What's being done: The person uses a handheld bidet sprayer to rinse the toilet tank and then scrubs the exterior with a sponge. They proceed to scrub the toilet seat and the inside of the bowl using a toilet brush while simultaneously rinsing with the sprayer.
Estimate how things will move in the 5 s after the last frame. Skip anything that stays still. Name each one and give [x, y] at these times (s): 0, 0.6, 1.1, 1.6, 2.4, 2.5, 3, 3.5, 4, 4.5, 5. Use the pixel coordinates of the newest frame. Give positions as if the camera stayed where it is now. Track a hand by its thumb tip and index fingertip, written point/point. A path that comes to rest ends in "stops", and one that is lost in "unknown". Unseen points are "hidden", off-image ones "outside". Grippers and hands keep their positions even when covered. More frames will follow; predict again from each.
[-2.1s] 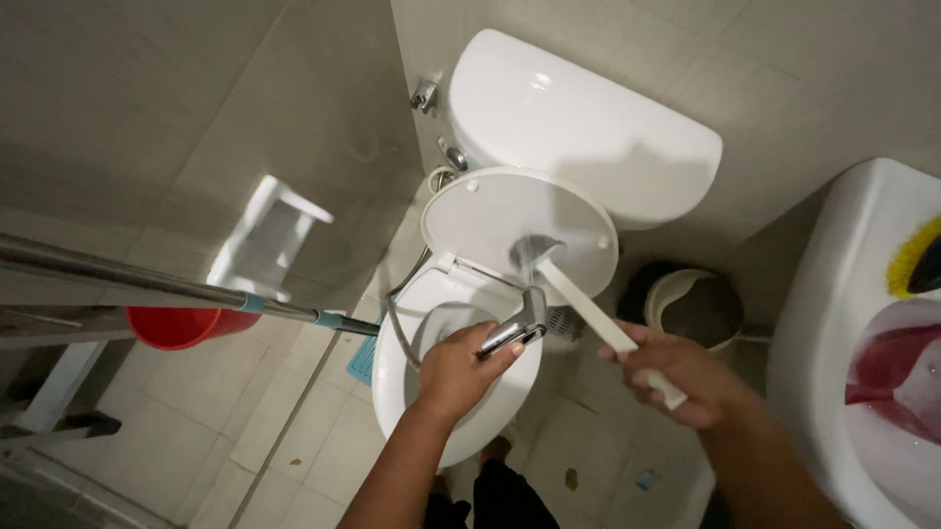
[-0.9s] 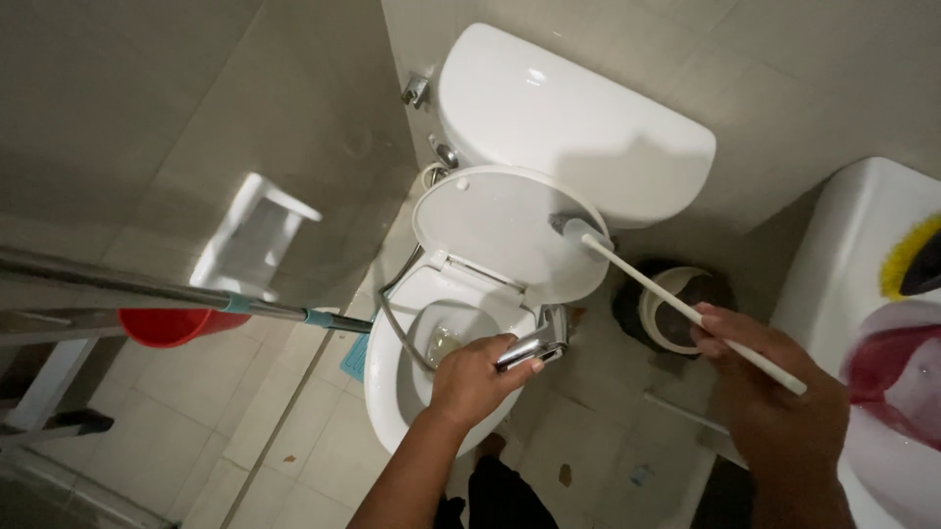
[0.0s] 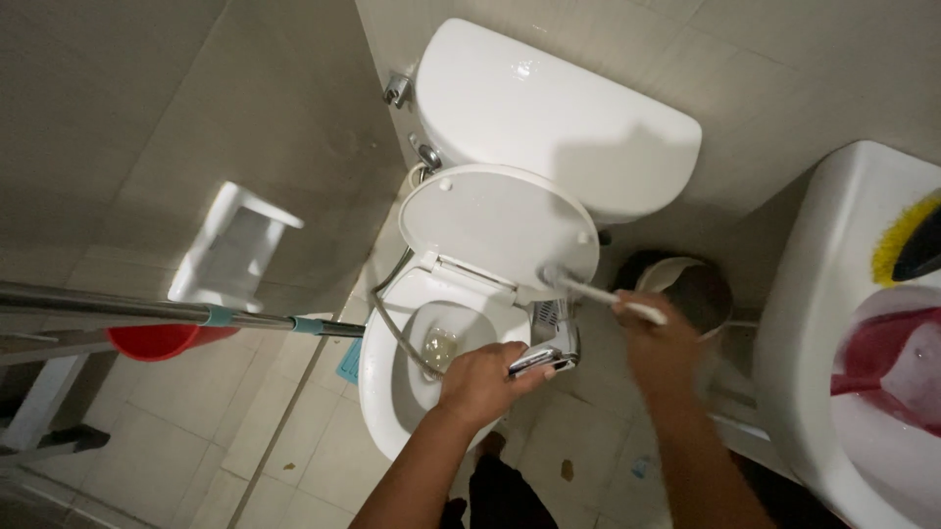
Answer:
chrome handheld bidet sprayer: [548, 353] [512, 349] [464, 373] [406, 428] [387, 510] [389, 522] outside outside outside outside outside
white toilet brush: [597, 294] [602, 289] [564, 300] [500, 393] [469, 486] [471, 493] outside outside outside [349, 500] [205, 507]
left hand: [549, 373]/[524, 363] [514, 369]/[490, 360] [465, 397]/[444, 383] [402, 453]/[384, 422] outside/[372, 493] outside/[376, 504] outside outside outside outside outside
right hand: [622, 309]/[620, 302] [637, 310]/[640, 301] [614, 305]/[606, 300] [548, 413]/[542, 407] outside outside outside outside outside outside outside

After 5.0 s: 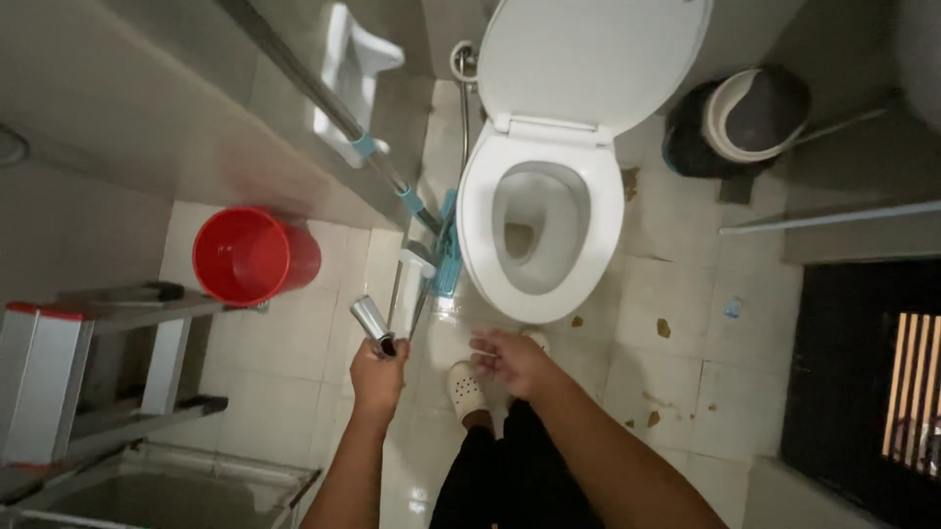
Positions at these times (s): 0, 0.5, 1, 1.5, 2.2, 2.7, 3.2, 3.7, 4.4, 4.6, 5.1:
chrome handheld bidet sprayer: [375, 328] [434, 314] [449, 320] [453, 323] [464, 313] [500, 289] [549, 210] [552, 183] [564, 171] [578, 172] [565, 119]
white toilet brush: [407, 295] [430, 282] [447, 287] [454, 286] [456, 270] [507, 244] [555, 169] [561, 145] [580, 134] [588, 151] [609, 135]
white toilet seat ring: [540, 223] [540, 223] [540, 223] [546, 226] [553, 213] [575, 165] [584, 91] [589, 34] [587, 44] stops
left hand: [407, 341]/[398, 348] [446, 330]/[432, 331] [465, 340]/[452, 340] [469, 340]/[453, 324] [474, 329]/[461, 329] [510, 313]/[491, 311] [557, 237]/[539, 239] [564, 207]/[543, 208] [576, 193]/[558, 197] [583, 191]/[569, 191] [564, 160]/[550, 150]
right hand: [486, 330]/[476, 333] [514, 314]/[508, 316] [546, 331]/[538, 330] [549, 324]/[545, 323] [597, 294]/[593, 299] [651, 192]/[652, 211] [685, 61]/[696, 89] outside [636, 109]/[628, 121] [572, 188]/[559, 203] [601, 166]/[591, 177]

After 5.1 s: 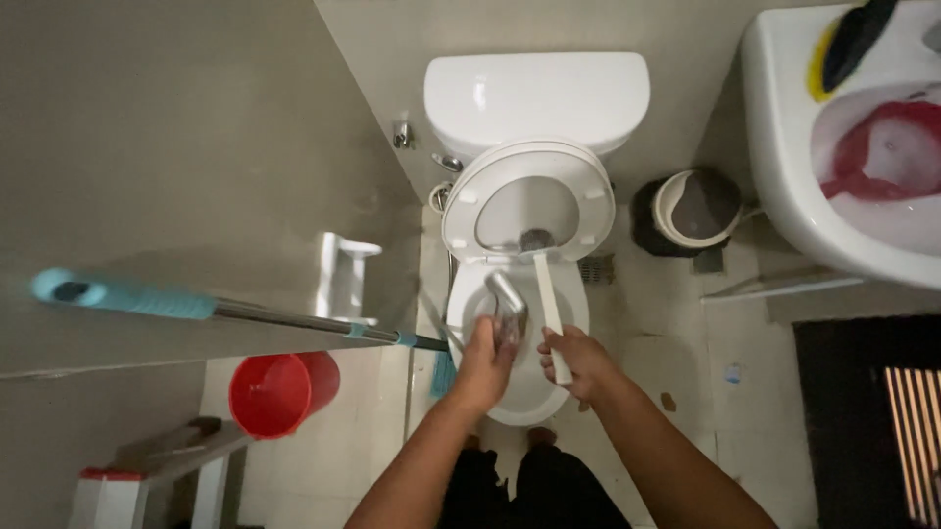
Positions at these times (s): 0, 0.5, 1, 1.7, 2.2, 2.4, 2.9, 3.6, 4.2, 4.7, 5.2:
chrome handheld bidet sprayer: [507, 306] [495, 317] [523, 319] [583, 345] [593, 330] [590, 301] [574, 255] [578, 225] [581, 231] stops
white toilet brush: [548, 303] [565, 312] [579, 328] [676, 344] [672, 316] [668, 294] [637, 236] [602, 194] [577, 194] [585, 193] [614, 177]
left hand: [510, 339]/[500, 328] [505, 345]/[479, 333] [527, 348]/[498, 341] [600, 370]/[568, 364] [611, 353]/[577, 346] [609, 325]/[579, 321] [595, 273]/[561, 274] [597, 234]/[567, 244] [601, 243]/[570, 249] [600, 246]/[566, 250] [602, 243]/[576, 257]
right hand: [545, 329]/[540, 334] [574, 373]/[566, 369] [608, 388]/[592, 368] [739, 407]/[711, 370] [741, 368]/[711, 339] [737, 344]/[709, 317] [710, 270]/[689, 243] [663, 210]/[647, 194] [631, 210]/[615, 195] [638, 206]/[629, 188] [682, 191]/[666, 174]

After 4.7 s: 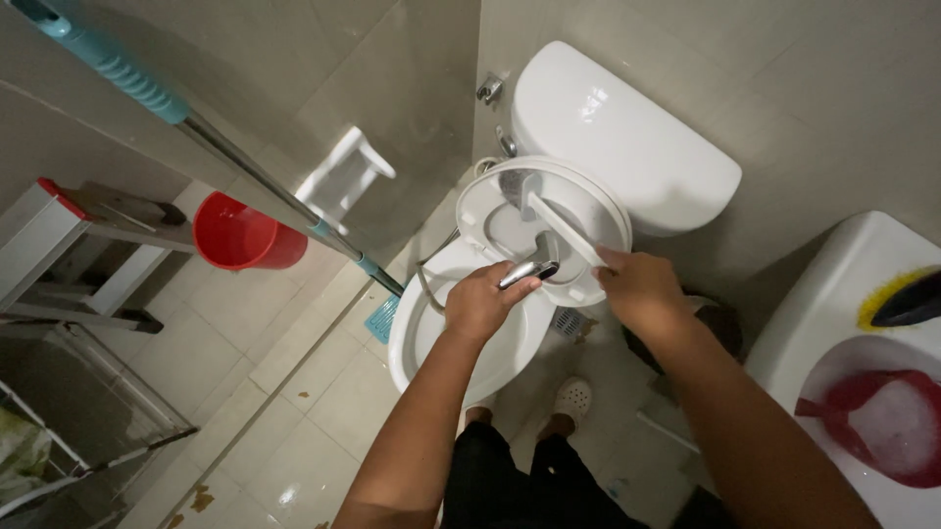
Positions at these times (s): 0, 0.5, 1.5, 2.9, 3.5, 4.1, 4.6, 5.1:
chrome handheld bidet sprayer: [534, 263] [538, 263] [544, 265] [490, 247] stops
white toilet brush: [563, 229] [591, 232] [594, 237] [526, 221] [525, 215] [527, 226] [521, 224] [519, 229]
left hand: [539, 283]/[516, 267] [542, 281]/[519, 279] [545, 285]/[524, 276] [495, 262]/[479, 261] [493, 262]/[477, 262] stops
right hand: [597, 271]/[603, 251] [635, 284]/[637, 260] [633, 282]/[632, 261] [556, 263]/[549, 241] [560, 242]/[545, 227] [562, 257]/[559, 238] [547, 241]/[544, 230] [548, 248]/[542, 238]

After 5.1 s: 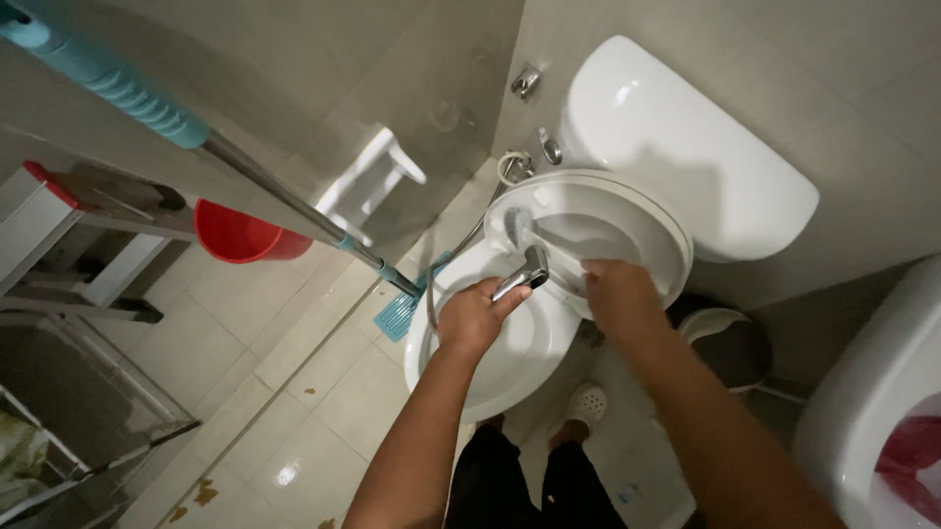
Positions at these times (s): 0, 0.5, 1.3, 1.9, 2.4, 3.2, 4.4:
chrome handheld bidet sprayer: [526, 273] [531, 286] [612, 297] [636, 319] [638, 337] [653, 353] [653, 367]
white toilet brush: [559, 253] [552, 248] [647, 259] [700, 289] [762, 340] [727, 375] [734, 332]
left hand: [529, 291]/[506, 292] [535, 303]/[514, 301] [617, 321]/[588, 304] [638, 342]/[614, 321] [641, 361]/[606, 325] [659, 374]/[622, 344] [658, 395]/[624, 358]
right hand: [590, 276]/[583, 264] [585, 273]/[579, 259] [718, 296]/[720, 281] [780, 351]/[781, 332] [859, 436]/[845, 417] [779, 458]/[783, 428] [751, 354]/[741, 335]

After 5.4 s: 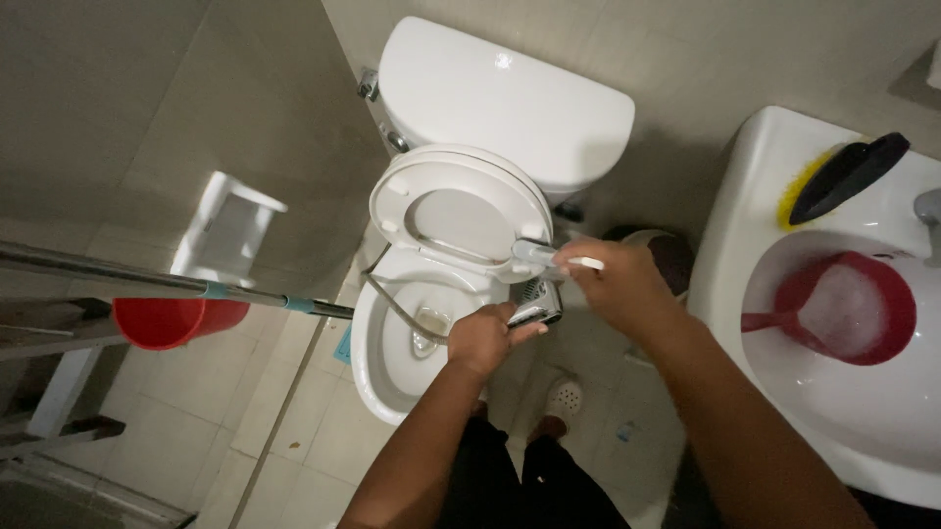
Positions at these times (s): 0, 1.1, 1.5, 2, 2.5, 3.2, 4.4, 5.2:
chrome handheld bidet sprayer: [537, 307] [531, 304] [535, 305] [530, 302] [532, 306] [534, 310] [464, 255] [471, 299]
white toilet brush: [556, 259] [558, 247] [552, 263] [552, 265] [548, 260] [551, 264] [600, 241] [507, 241]
left hand: [544, 330]/[515, 312] [539, 328]/[506, 316] [541, 331]/[508, 314] [537, 325]/[508, 311] [540, 330]/[512, 318] [541, 334]/[515, 317] [470, 273]/[444, 262] [476, 320]/[454, 311]
right hand: [565, 269]/[559, 260] [578, 252]/[571, 242] [565, 268]/[561, 258] [562, 273]/[559, 265] [561, 267]/[554, 259] [567, 269]/[560, 263] [642, 248]/[643, 237] [533, 272]/[528, 263]

